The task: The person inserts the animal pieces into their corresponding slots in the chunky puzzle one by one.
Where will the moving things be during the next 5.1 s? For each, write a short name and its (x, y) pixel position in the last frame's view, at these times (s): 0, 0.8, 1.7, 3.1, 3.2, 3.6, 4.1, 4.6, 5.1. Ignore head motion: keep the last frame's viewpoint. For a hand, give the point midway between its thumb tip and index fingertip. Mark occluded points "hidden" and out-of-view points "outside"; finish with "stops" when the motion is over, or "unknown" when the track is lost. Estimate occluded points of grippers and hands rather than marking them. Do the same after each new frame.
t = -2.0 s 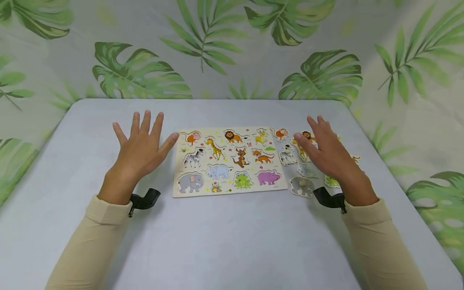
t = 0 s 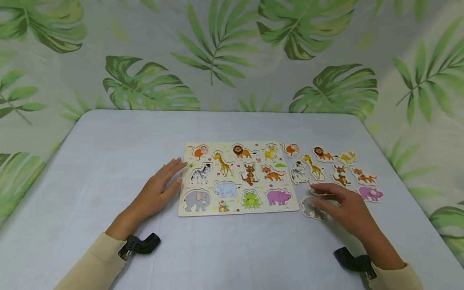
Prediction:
gray elephant puzzle piece: (313, 209) (313, 209) (312, 208) (310, 206) (310, 206) (307, 204) (299, 201) (287, 198) (272, 195)
right hand: (313, 193) (314, 199) (314, 204) (311, 201) (310, 201) (309, 199) (299, 195) (288, 193) (273, 191)

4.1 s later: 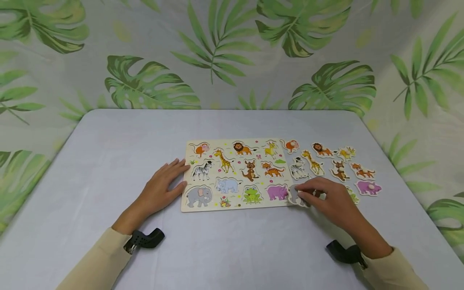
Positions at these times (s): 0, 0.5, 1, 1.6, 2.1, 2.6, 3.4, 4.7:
gray elephant puzzle piece: (299, 195) (287, 192) (272, 190) (259, 187) (250, 184) (240, 183) (228, 184) (208, 183)
right hand: (299, 190) (288, 188) (273, 186) (259, 184) (252, 181) (242, 180) (229, 180) (209, 180)

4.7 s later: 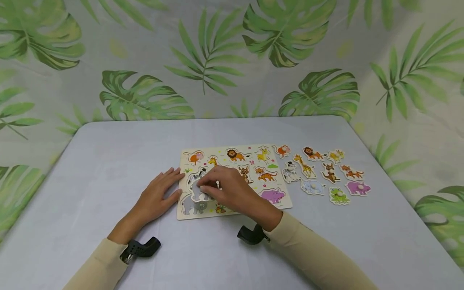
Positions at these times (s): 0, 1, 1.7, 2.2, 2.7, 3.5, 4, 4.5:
gray elephant puzzle piece: (202, 189) (190, 190) (188, 196) (189, 198) (190, 199) (191, 202) stops
right hand: (204, 186) (191, 187) (190, 192) (191, 193) (191, 194) (192, 198) (193, 201) (193, 201)

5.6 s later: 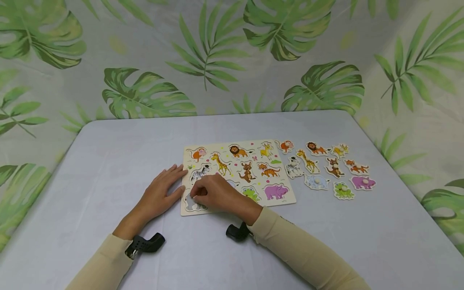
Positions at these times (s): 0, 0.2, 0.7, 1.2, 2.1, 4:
right hand: (197, 198) (197, 197) (196, 198) (196, 197) (196, 197) (228, 178)

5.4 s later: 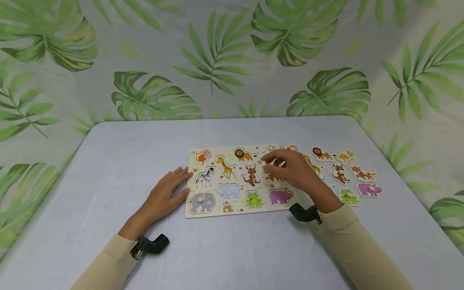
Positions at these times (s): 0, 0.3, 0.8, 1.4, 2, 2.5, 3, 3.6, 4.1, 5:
right hand: (266, 165) (274, 161) (284, 158) (295, 155) (299, 157) (300, 160) (299, 162) (298, 165) (298, 168) (298, 169)

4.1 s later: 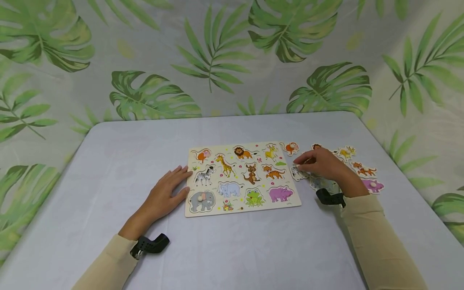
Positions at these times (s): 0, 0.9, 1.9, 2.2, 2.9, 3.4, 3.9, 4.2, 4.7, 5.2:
zebra puzzle piece: (299, 172) (299, 172) (296, 171) (294, 170) (290, 169) (286, 170) (283, 168) (279, 169) (274, 168) (271, 169)
right hand: (299, 165) (299, 166) (297, 164) (295, 164) (291, 163) (288, 164) (284, 163) (281, 163) (276, 163) (274, 164)

